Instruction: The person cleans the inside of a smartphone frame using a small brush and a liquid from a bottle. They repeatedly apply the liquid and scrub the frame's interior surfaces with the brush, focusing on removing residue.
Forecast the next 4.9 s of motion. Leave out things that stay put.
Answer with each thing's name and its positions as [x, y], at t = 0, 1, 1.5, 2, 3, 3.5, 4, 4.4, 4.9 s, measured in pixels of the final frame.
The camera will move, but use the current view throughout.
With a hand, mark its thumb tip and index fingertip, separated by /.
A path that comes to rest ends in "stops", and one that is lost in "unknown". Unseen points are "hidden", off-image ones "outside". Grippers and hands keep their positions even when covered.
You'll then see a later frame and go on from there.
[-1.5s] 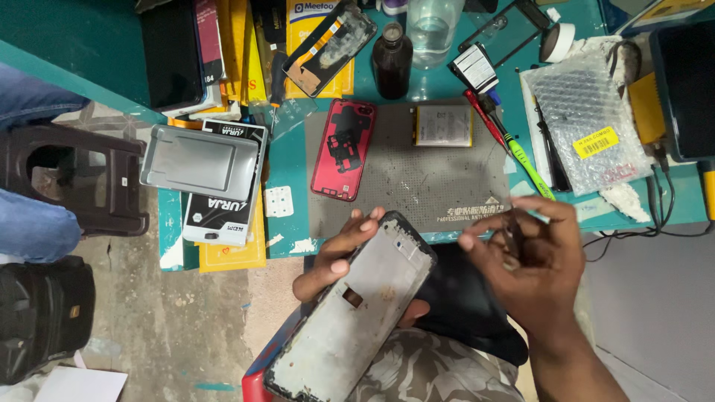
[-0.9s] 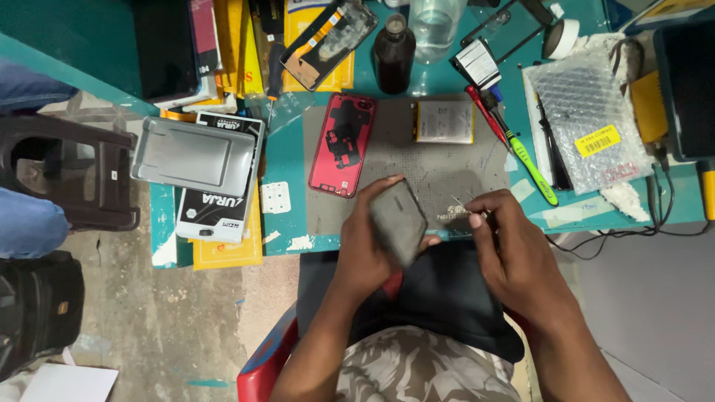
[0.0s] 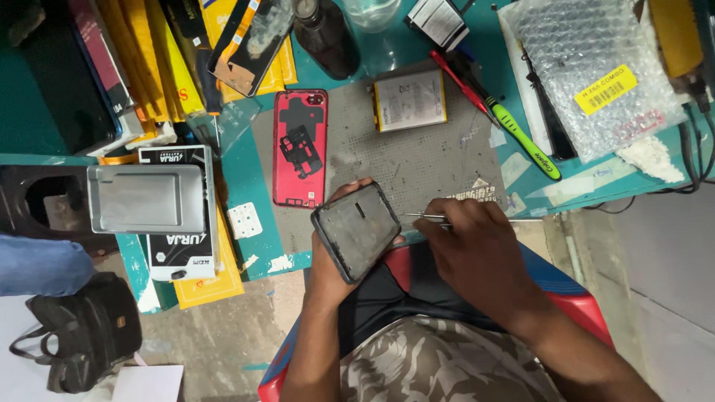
smartphone frame: [356, 231] [348, 229] [348, 230] [346, 232] [350, 232] [354, 232] [357, 232] [363, 230] [284, 364]
metal tweezers: [449, 218] [452, 218] [447, 218] [450, 198] [430, 210] [414, 207] [398, 208] [414, 250] [413, 237]
left hand: [403, 240]/[368, 192] [402, 237]/[356, 186] [400, 239]/[353, 187] [399, 242]/[361, 191] [400, 241]/[356, 188] [396, 241]/[362, 193] [398, 241]/[381, 205] [399, 237]/[384, 214] [380, 399]/[325, 306]
right hand: [435, 244]/[420, 223] [429, 236]/[415, 221] [423, 236]/[410, 215] [415, 208]/[403, 192] [412, 219]/[393, 200] [410, 222]/[394, 197] [404, 216]/[391, 196] [427, 243]/[408, 224] [441, 189]/[437, 182]

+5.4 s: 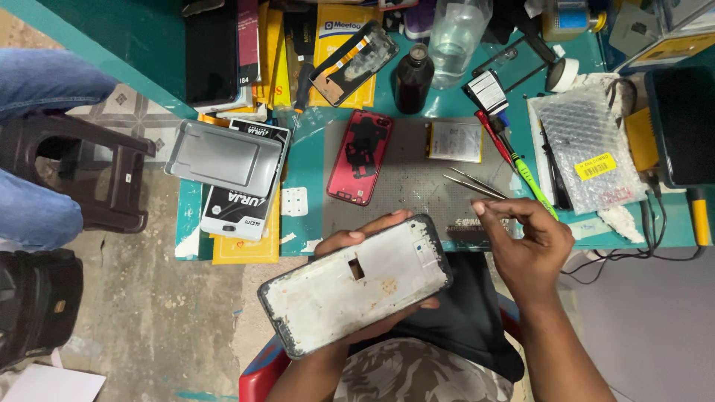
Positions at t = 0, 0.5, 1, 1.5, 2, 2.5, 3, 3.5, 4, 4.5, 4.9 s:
smartphone frame: [355, 286] [384, 261] [401, 263] [406, 240] [451, 217] [419, 193] [412, 186] [402, 195] [385, 206] [313, 239] [305, 290]
dark brown bottle: [412, 80] [412, 80] [412, 80] [412, 80] [412, 80] [412, 80] [412, 80] [412, 80] [412, 80] [429, 87] [479, 149]
left hand: [422, 327]/[396, 242] [452, 325]/[429, 236] [447, 236]/[391, 247] [444, 194]/[393, 214] [375, 327]/[403, 177] [419, 216]/[425, 182] [413, 208]/[415, 168] [397, 206]/[419, 170] [336, 211]/[400, 180] [292, 299]/[298, 190] [283, 365]/[277, 225]
right hand: [482, 206]/[492, 203] [520, 214]/[513, 215] [518, 220]/[511, 219] [449, 273]/[449, 252] [472, 255]/[467, 241] [497, 222]/[493, 205] [500, 212]/[509, 198] [515, 213]/[513, 204] [485, 225]/[486, 211] [401, 111]/[442, 54] [447, 153]/[497, 116]

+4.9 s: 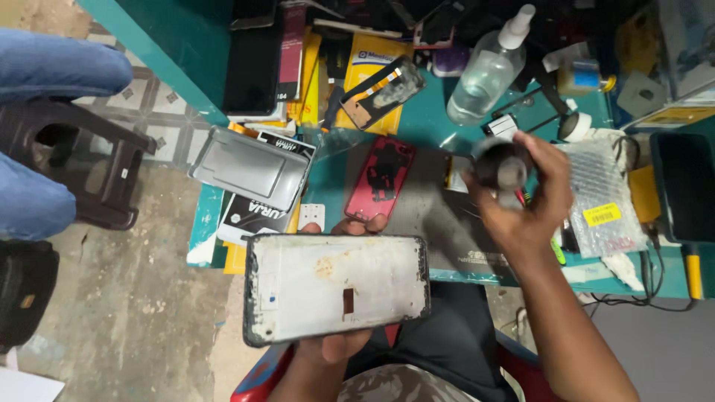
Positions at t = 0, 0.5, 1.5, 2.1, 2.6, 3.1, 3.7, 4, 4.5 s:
smartphone frame: [336, 288] [357, 289] [365, 284] [370, 270] [382, 268] [390, 269] [375, 261] [364, 255] [354, 253]
dark brown bottle: [502, 171] [545, 217] [569, 217] [573, 209] [575, 203] [561, 195] [536, 196] [525, 196] [509, 201]
left hand: [312, 363]/[309, 220] [337, 365]/[338, 222] [345, 363]/[351, 216] [343, 339]/[356, 210] [358, 334]/[370, 210] [362, 332]/[378, 208] [355, 313]/[365, 206] [343, 308]/[363, 206] [331, 303]/[345, 204]
right hand: [468, 173]/[526, 142] [524, 223]/[536, 218] [532, 235]/[527, 240] [533, 232]/[529, 234] [536, 225]/[531, 226] [517, 220]/[513, 218] [515, 220]/[506, 211] [514, 218]/[500, 212] [503, 221]/[488, 210]

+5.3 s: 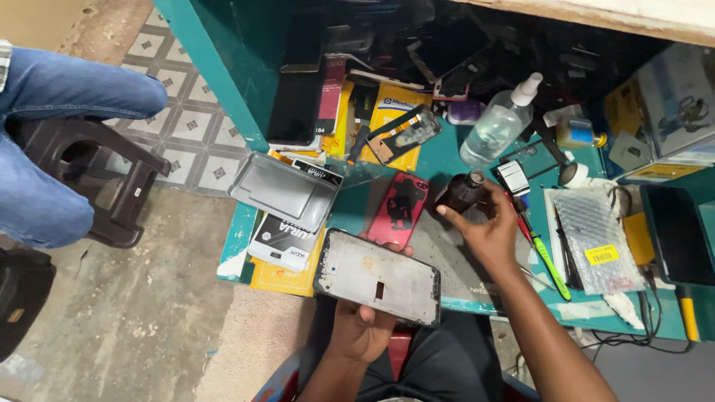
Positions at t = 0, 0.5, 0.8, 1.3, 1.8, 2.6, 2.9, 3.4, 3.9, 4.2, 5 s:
smartphone frame: [378, 278] [379, 274] [396, 268] [420, 262] [414, 263] [404, 255] [410, 253] [437, 251] [436, 250] [439, 255] [444, 243]
metal tweezers: [532, 276] [532, 276] [532, 276] [532, 276] [532, 276] [542, 243] [488, 276] [494, 286] [492, 283] [518, 259] [542, 245]
dark brown bottle: [460, 197] [450, 200] [442, 192] stops
left hand: [363, 314]/[371, 241] [364, 309]/[373, 240] [380, 299]/[386, 236] [403, 276]/[431, 232] [387, 250]/[435, 229] [398, 247]/[413, 232] [414, 241]/[426, 238] [457, 281]/[430, 237] [458, 305]/[446, 228] [463, 310]/[438, 235] [466, 294]/[445, 219]
right hand: [441, 209]/[472, 181] [437, 216]/[467, 182] [475, 250]/[468, 240] [478, 297]/[471, 282] [465, 301]/[460, 287] [526, 253]/[528, 244] [449, 307]/[453, 284] [462, 302]/[466, 291] [455, 302]/[458, 292] [473, 267]/[485, 242] [522, 260]/[519, 229]

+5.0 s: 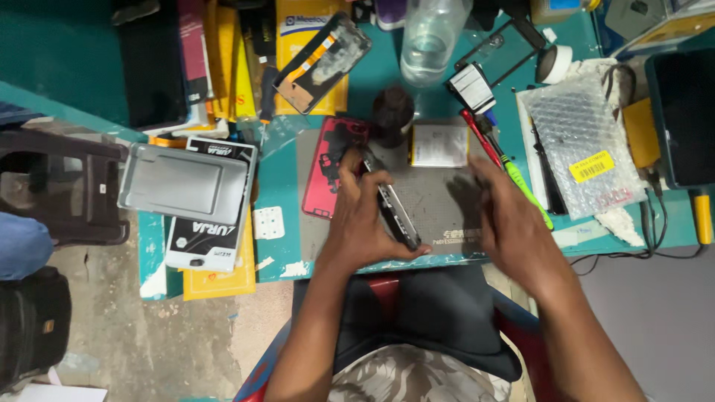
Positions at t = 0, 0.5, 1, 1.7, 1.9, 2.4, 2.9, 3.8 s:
metal tweezers: [487, 201] [477, 238] [473, 236] [472, 239] [469, 230] [474, 237] [463, 225] [467, 234]
right hand: [486, 204]/[479, 166] [450, 252]/[441, 232] [448, 252]/[439, 232] [448, 256]/[437, 233] [440, 247]/[431, 224] [451, 256]/[436, 236] [433, 236]/[426, 217] [434, 248]/[429, 226]

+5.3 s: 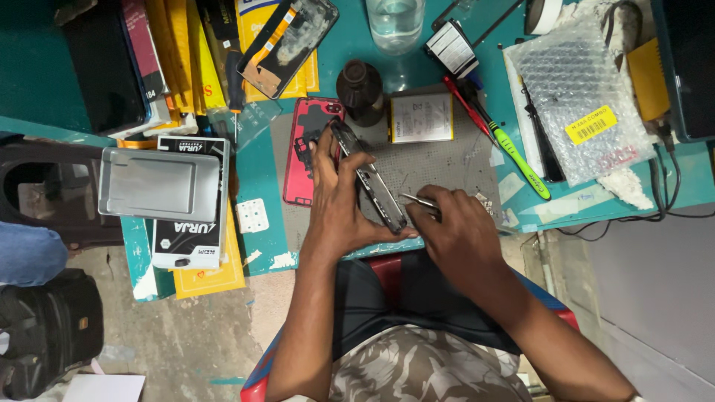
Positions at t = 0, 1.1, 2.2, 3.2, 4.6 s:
right hand: [423, 229]/[412, 207] [428, 229]/[416, 207] [436, 236]/[420, 219] stops

